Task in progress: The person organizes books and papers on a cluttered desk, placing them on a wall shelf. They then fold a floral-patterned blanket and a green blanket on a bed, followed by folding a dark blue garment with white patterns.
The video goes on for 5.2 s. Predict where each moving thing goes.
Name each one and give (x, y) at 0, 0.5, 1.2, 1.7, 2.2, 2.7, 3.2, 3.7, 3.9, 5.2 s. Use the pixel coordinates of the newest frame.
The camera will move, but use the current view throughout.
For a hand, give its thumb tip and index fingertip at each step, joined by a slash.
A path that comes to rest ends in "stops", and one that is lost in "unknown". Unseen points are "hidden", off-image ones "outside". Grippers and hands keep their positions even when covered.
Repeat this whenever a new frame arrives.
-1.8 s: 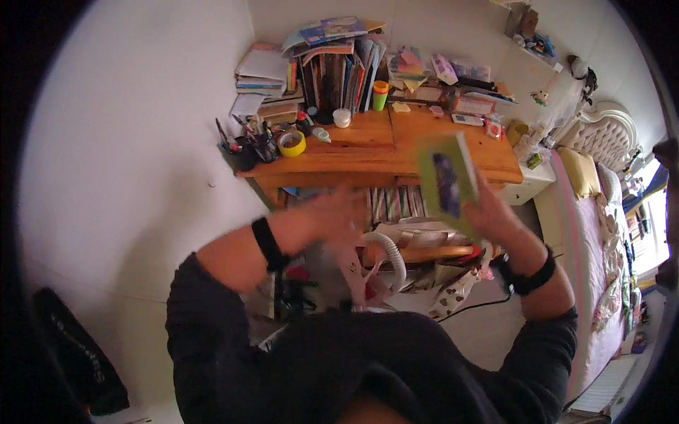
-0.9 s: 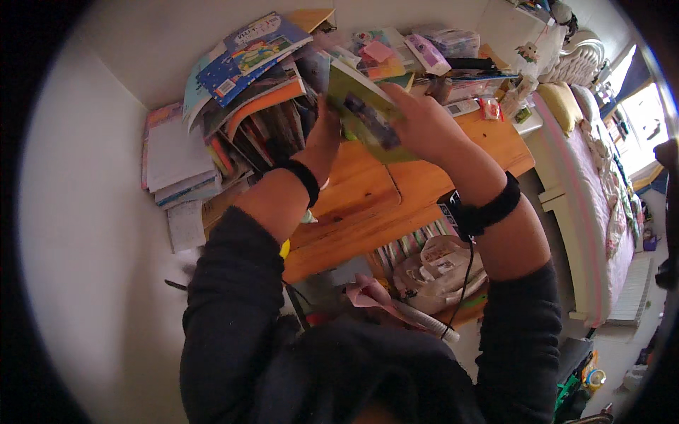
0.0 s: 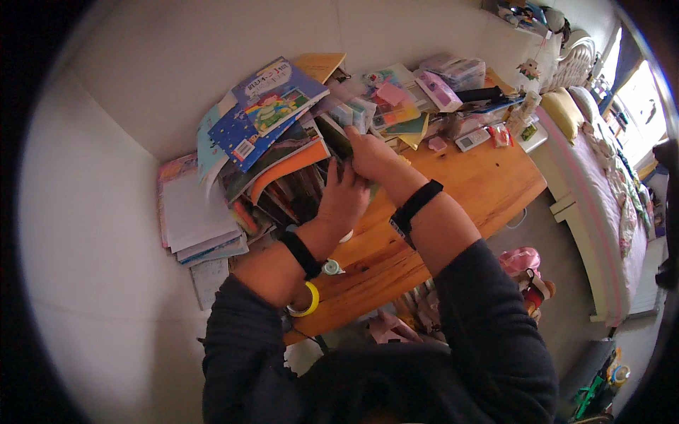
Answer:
green book: (335, 138) (344, 144) (371, 182) (407, 211) (389, 200) (336, 152) (340, 157) (354, 169) (353, 172) (352, 176)
left hand: (359, 197)/(363, 177) (364, 206)/(364, 177) (341, 205)/(345, 187) (337, 205)/(339, 189) (332, 209)/(334, 189) (364, 218)/(350, 182) (365, 197)/(357, 169) (348, 173)/(344, 146) (360, 173)/(350, 145) (354, 147)/(341, 115)
right hand: (351, 160)/(351, 139) (368, 170)/(365, 150) (395, 187)/(394, 161) (446, 216)/(438, 185) (415, 204)/(407, 179) (348, 173)/(344, 148) (359, 207)/(357, 191) (353, 191)/(355, 173) (350, 202)/(352, 183) (434, 253)/(432, 238)

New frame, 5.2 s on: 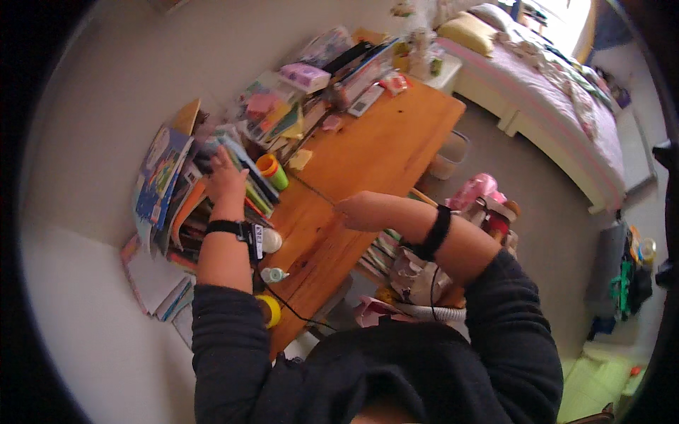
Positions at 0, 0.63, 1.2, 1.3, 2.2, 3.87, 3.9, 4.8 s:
green book: (253, 193) (262, 210) (223, 177) (218, 173) (157, 185) hidden hidden hidden
left hand: (244, 168)/(221, 148) (253, 198)/(241, 178) (256, 186)/(257, 182) (252, 180)/(251, 181) (168, 185)/(164, 175) unknown
right hand: (343, 228)/(341, 215) (485, 294)/(479, 276) (497, 323)/(485, 297) (501, 328)/(487, 303) (458, 242)/(419, 240) (502, 215)/(497, 188) (496, 217)/(491, 190) (439, 181)/(424, 167)

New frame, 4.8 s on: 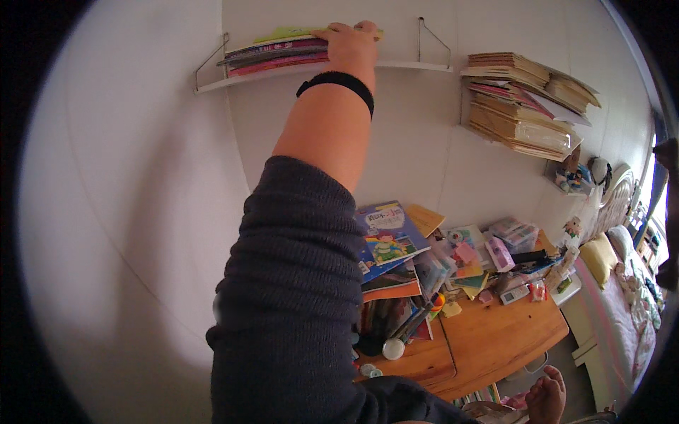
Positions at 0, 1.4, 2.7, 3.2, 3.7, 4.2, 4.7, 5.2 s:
green book: (302, 35) hidden (320, 61) stops
purple picture book: (390, 233) (376, 230) (500, 280) (524, 374) (549, 344) (512, 317) (539, 375) (529, 366)
dark blue starry book: (369, 265) (403, 252) (538, 327) (525, 391) (518, 405) (574, 377) (575, 378) (489, 365)
left hand: (356, 51)/(358, 28) (377, 247)/(382, 234) (446, 324)/(471, 293) (481, 385)/(504, 369) (500, 349)/(501, 313) (475, 324)/(470, 299) outside/(540, 403) outside/(538, 403)
right hand: (550, 379)/(546, 368) (538, 413)/(538, 406) (550, 382)/(521, 377) (542, 411)/(544, 392) (552, 417)/(547, 400) (569, 410)/(577, 389) outside/(550, 390) (524, 418)/(531, 392)

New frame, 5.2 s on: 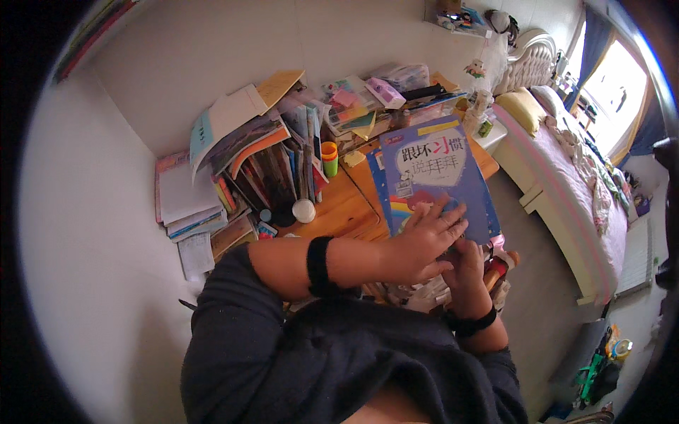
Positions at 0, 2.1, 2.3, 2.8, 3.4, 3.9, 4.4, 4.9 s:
dark blue starry book: (382, 185) outside outside hidden hidden hidden hidden hidden
right hand: (454, 244)/(451, 213) (469, 206)/(462, 197) (454, 204)/(450, 195) (427, 199)/(422, 194) (436, 209)/(429, 200) (435, 218)/(429, 210) (433, 222)/(426, 213) (430, 223)/(427, 215)

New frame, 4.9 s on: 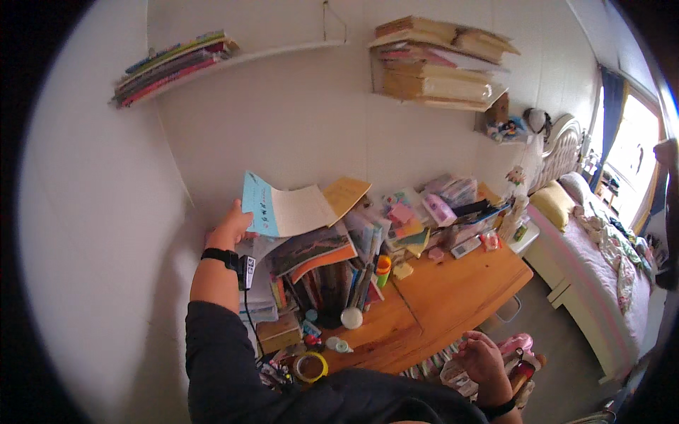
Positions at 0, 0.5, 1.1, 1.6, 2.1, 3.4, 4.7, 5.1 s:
white and light blue workbook: (286, 209) (316, 125) outside (438, 18) (438, 18) hidden hidden hidden
white sheet of paper: (263, 248) (263, 248) hidden hidden hidden (276, 215) (233, 260) (234, 264)
left hand: (253, 211)/(248, 204) (244, 146)/(240, 131) outside (414, 12)/(400, 3) (428, 42)/(422, 19) (236, 237)/(234, 237) (248, 271)/(236, 278) (334, 213)/(325, 203)
right hand: (472, 341)/(469, 334) (479, 350)/(477, 344) (518, 370)/(517, 363) (515, 387)/(518, 379) (507, 388)/(510, 381) (489, 346)/(485, 339) (487, 355)/(484, 348) (486, 354)/(483, 347)

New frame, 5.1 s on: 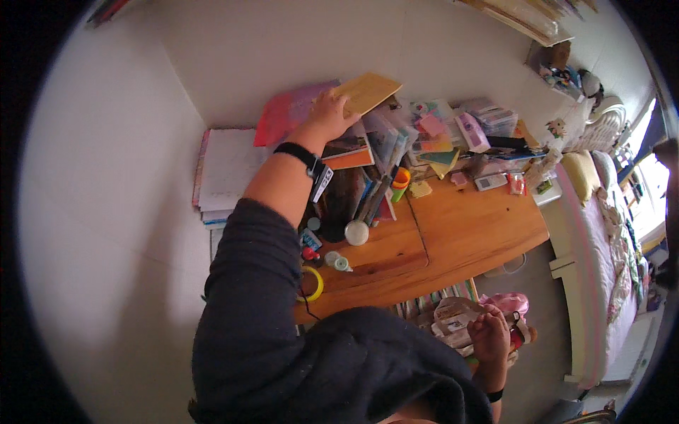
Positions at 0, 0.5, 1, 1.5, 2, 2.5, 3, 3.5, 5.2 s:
yellow exercise notebook: (367, 92) (358, 76) (314, 124) (292, 112) (388, 126) (461, 267) (503, 188) hidden hidden
left hand: (354, 112)/(344, 100) (331, 91)/(331, 87) (288, 137)/(297, 139) (266, 139)/(261, 128) (343, 151)/(347, 132) (434, 262)/(434, 251) (481, 193)/(501, 178) unknown
right hand: (490, 316)/(490, 307) (493, 328)/(494, 320) (487, 314)/(485, 306) (485, 320)/(483, 310) (495, 286)/(486, 275) (483, 295)/(486, 274) (483, 302)/(483, 286) (522, 328)/(518, 321) (483, 312)/(478, 306)

